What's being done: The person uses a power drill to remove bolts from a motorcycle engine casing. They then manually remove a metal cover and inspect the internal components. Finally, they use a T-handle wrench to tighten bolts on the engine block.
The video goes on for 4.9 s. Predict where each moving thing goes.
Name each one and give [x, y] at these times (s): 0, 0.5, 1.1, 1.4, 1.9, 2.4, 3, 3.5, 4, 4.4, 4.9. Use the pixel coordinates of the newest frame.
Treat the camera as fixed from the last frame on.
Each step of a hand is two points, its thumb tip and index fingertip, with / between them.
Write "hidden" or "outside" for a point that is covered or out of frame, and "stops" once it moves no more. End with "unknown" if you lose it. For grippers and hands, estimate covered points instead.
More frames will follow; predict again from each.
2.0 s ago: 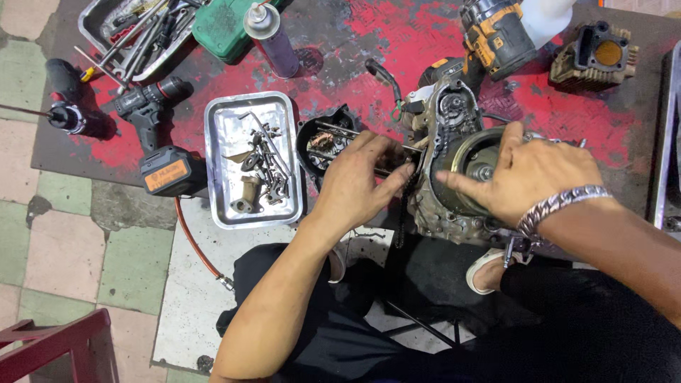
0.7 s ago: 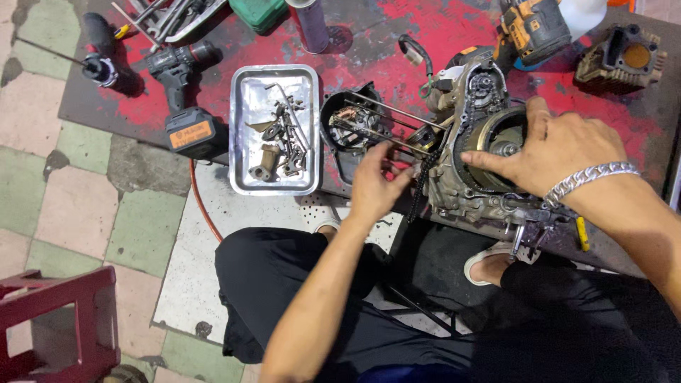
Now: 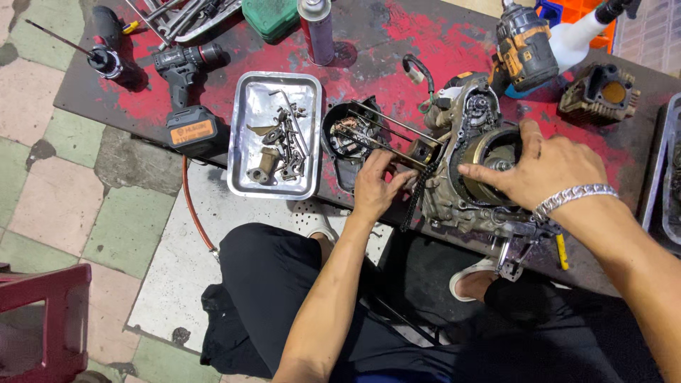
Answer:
left hand: [414, 173]/[399, 155] [410, 162]/[405, 148] [411, 154]/[406, 136] [410, 152]/[406, 129] [400, 155]/[396, 130] [407, 158]/[400, 133] [417, 162]/[411, 138] [419, 164]/[414, 142] [415, 161]/[417, 144] [411, 158]/[413, 142] [410, 157]/[413, 141]
right hand: [463, 175]/[535, 114] [490, 210]/[477, 131] [484, 203]/[492, 115] [476, 196]/[500, 114] [482, 204]/[482, 120] [472, 199]/[493, 105] [467, 188]/[521, 111] [465, 184]/[531, 115] [483, 202]/[494, 117] [463, 160]/[542, 118] [484, 203]/[494, 114]

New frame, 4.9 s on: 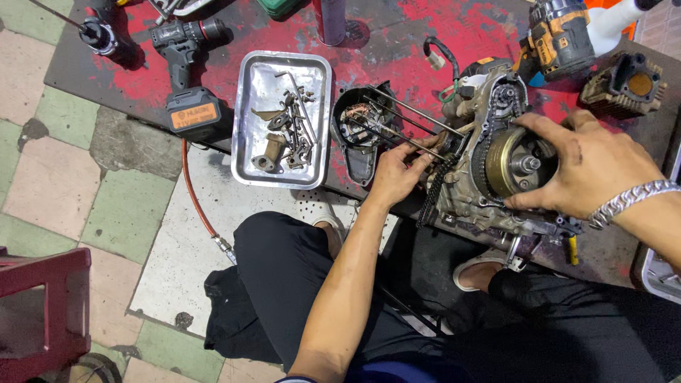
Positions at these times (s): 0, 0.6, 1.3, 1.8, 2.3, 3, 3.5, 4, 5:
motorcycle engine with flywheel: [498, 166] [497, 164] [501, 168] [503, 166] [500, 167] [500, 165] [519, 168] [571, 199] [598, 181]
left hand: [429, 156]/[432, 140] [418, 144]/[417, 129] [415, 146]/[415, 131] [433, 159]/[426, 140] [435, 164]/[433, 130] [437, 161]/[440, 126] [434, 159]/[428, 125] [460, 166]/[453, 150] [516, 54]/[515, 37]
right hand: [510, 208]/[525, 117] [508, 207]/[542, 112] [512, 210]/[519, 122] [495, 171]/[571, 109] [508, 210]/[530, 116] [484, 167]/[590, 117] [525, 166]/[615, 116] [604, 175]/[609, 157] [611, 163]/[612, 150]

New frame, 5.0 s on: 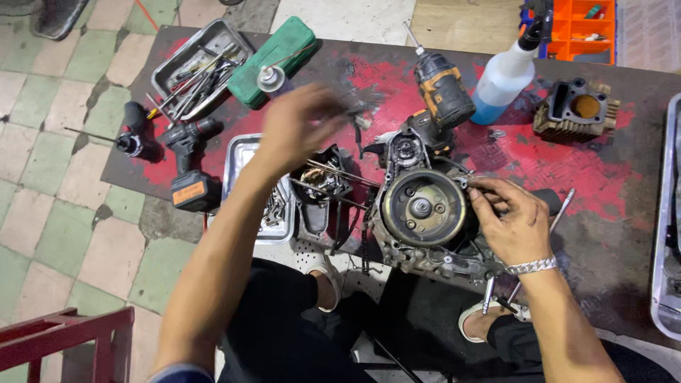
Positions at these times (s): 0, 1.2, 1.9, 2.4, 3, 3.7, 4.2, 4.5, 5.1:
motorcycle engine with flywheel: [434, 213] [437, 192] stops
left hand: [338, 124]/[336, 112] [355, 278]/[382, 280] [374, 265]/[384, 259] [388, 239]/[384, 227] [394, 236]/[388, 225] [397, 257]/[395, 242] [407, 285]/[402, 272] [397, 299]/[394, 273] [383, 314]/[388, 280]
right hand: [473, 192]/[474, 180] [427, 346]/[452, 308] [445, 343]/[413, 324] [422, 297]/[429, 276] [401, 307]/[408, 286] [417, 291]/[422, 278] [419, 295]/[425, 282] [423, 304]/[430, 289] [438, 293]/[446, 278]

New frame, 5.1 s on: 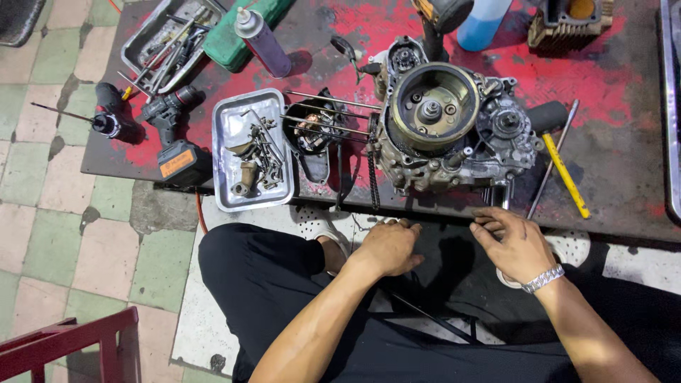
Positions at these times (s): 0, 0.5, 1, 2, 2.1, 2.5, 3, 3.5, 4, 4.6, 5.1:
motorcycle engine with flywheel: [449, 128] [449, 128] [449, 128] [449, 128] [449, 128] [449, 128] [449, 128] [449, 128] [449, 128] [466, 120] [472, 116]
rubber mallet with yellow handle: [557, 157] [557, 157] [557, 157] [557, 157] [557, 157] [569, 138] [584, 130] [633, 117] stops
hex key set in blue holder: [490, 196] [490, 196] [490, 196] [490, 196] [535, 159] [527, 155] [552, 139] [605, 120] stops
metal T-handle wrench: [551, 165] [551, 165] [551, 165] [551, 165] [551, 165] [578, 145] [591, 157] [643, 140] [644, 153] stops
left hand: [419, 261]/[417, 228] [412, 266]/[411, 231] [420, 259]/[417, 224] [526, 172]/[486, 174] [511, 175]/[485, 173] [517, 184]/[484, 168] [552, 182]/[514, 157] [579, 170]/[556, 145] [433, 238]/[430, 214] [327, 103]/[326, 93] [331, 157]/[331, 155]
right hand: [473, 225]/[478, 211] [508, 185]/[532, 164] [506, 192]/[528, 173] [529, 193]/[565, 179] [530, 192]/[556, 182] [544, 190]/[563, 190] [589, 184]/[594, 181] [601, 167]/[639, 154] [521, 176]/[533, 158] [507, 174]/[508, 168] [551, 139]/[546, 138]

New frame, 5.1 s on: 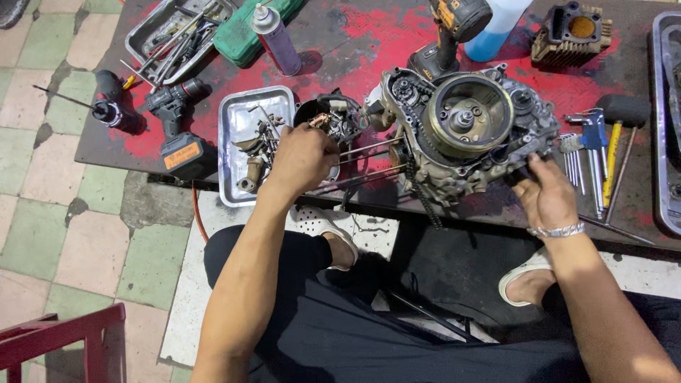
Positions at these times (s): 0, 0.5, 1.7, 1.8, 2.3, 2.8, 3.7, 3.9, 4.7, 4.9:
motorcycle engine with flywheel: [468, 133] [460, 135] [451, 135] [453, 136] [454, 139] [465, 126] [459, 136] [462, 138] [453, 154] [453, 158]
left hand: [334, 160]/[334, 158] [354, 200]/[354, 195] [358, 166]/[353, 160] [361, 169]/[355, 163] [365, 158]/[358, 165] [372, 112]/[369, 139] [453, 224]/[437, 214] [460, 229]/[441, 221] [377, 141]/[372, 140] [382, 104]/[393, 108]
right hand: [538, 161]/[532, 160] [543, 135]/[530, 131] [459, 233]/[455, 227] [420, 244]/[414, 236] [436, 228]/[434, 219] [441, 219]/[458, 202] [501, 210]/[490, 200] [506, 214]/[485, 200] [485, 204]/[495, 188] [481, 202]/[490, 188]

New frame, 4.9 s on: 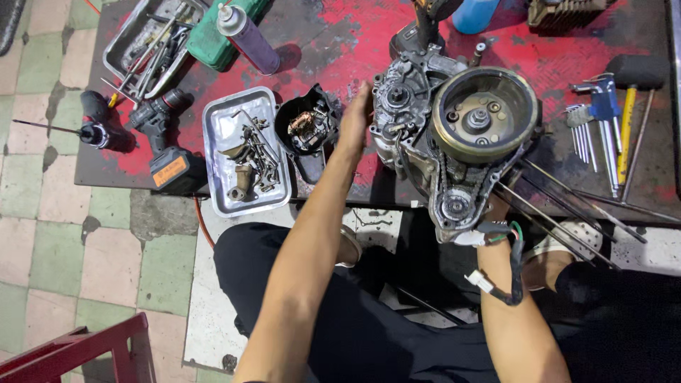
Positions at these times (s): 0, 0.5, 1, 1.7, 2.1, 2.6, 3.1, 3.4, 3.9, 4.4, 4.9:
motorcycle engine with flywheel: [452, 133] [457, 147] [462, 162] [481, 181] [473, 171] [480, 156] [476, 144] [470, 128] [481, 113] [479, 109] [476, 107]
orange and black impact driver: [424, 23] [424, 23] [424, 23] [424, 23] [424, 23] [424, 23] [424, 23] [424, 23] [424, 23] outside outside
left hand: [364, 85]/[379, 85] [367, 84]/[386, 79] [359, 115]/[388, 107] [393, 118]/[406, 130] [383, 115]/[396, 132] [399, 90]/[394, 106] [392, 92]/[390, 110] [390, 82]/[380, 101] [429, 34]/[396, 23] [435, 18]/outside [403, 19]/[370, 8]
right hand: [490, 175]/[499, 158] [476, 180]/[484, 168] [500, 153]/[507, 142] [505, 198]/[510, 188] [523, 188]/[528, 178] [520, 158]/[522, 153] [523, 137]/[521, 134] [526, 147]/[521, 146] [529, 164]/[522, 157] [528, 157]/[519, 150] [524, 155]/[514, 150]

